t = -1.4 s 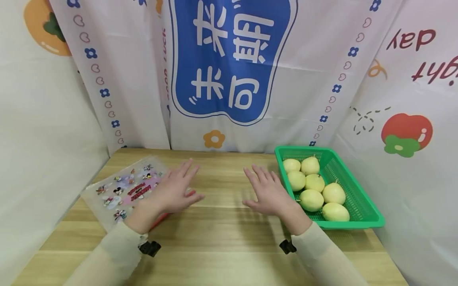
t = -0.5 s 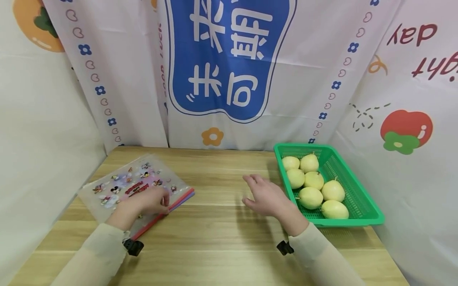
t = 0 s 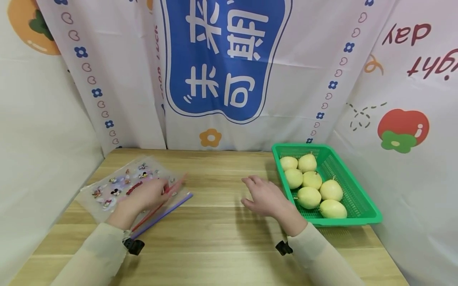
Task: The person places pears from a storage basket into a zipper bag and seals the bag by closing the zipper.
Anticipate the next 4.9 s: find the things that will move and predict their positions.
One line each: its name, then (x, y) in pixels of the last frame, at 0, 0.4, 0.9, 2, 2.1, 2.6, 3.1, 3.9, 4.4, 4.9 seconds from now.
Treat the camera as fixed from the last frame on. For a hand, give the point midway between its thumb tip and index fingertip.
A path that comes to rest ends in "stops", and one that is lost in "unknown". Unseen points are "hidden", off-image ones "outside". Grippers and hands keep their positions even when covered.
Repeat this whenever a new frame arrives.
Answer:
clear cartoon bag with red zipper: (136, 188) (155, 202) (196, 197) (212, 191) (210, 192) (204, 168) (203, 186) (208, 185) (215, 187) (214, 187)
left hand: (164, 196) (182, 175) (209, 163) (220, 157) (218, 156) (184, 144) (206, 150) (209, 153) (214, 154) (213, 154)
right hand: (236, 189) (232, 186) (221, 168) (219, 164) (220, 164) (241, 160) (229, 164) (238, 163) (249, 156) (280, 151)

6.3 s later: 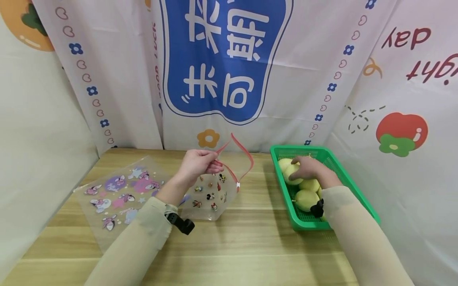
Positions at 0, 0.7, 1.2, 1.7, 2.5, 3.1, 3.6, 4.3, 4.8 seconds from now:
pale yellow pear: (293, 174) (275, 140) (245, 143) (237, 159) (211, 193) stops
right hand: (284, 170) (269, 137) (239, 141) (229, 160) (234, 159) (273, 153) (295, 166) (296, 180) (296, 181)

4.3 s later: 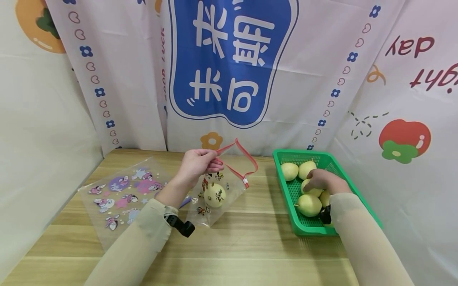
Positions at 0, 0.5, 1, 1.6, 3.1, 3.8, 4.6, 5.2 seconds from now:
pale yellow pear: (311, 188) (311, 187) (310, 183) (306, 165) (249, 147) (237, 162) (230, 165) (213, 178)
right hand: (299, 184) (299, 185) (299, 177) (297, 159) (241, 145) (226, 161) (219, 165) (222, 161)

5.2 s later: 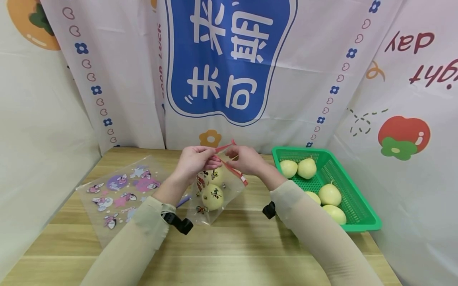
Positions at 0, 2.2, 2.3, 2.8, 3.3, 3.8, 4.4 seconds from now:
pale yellow pear: (330, 195) hidden (330, 196) (330, 197) (327, 189) (320, 163) (300, 139)

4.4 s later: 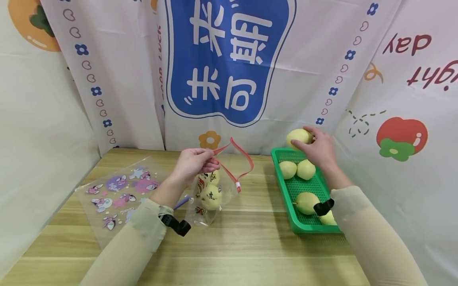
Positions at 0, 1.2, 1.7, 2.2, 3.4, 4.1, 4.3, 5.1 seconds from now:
pale yellow pear: (299, 140) (236, 158) (231, 166) (225, 187) stops
pale yellow pear: (307, 203) (307, 203) (307, 203) (307, 203) (307, 203) (307, 203) (307, 203) (302, 179)
right hand: (291, 134) (225, 157) (220, 166) (221, 168) (279, 162) (290, 198) (291, 202) (290, 176)

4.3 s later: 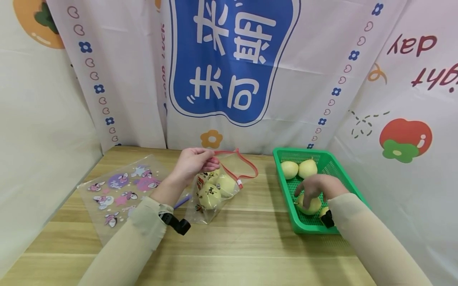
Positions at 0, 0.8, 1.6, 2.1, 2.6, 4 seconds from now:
pale yellow pear: (309, 203) (304, 180) (289, 142) (264, 144) (244, 155) (218, 174)
right hand: (293, 202) (292, 176) (282, 137) (257, 139) (236, 151) (231, 172)

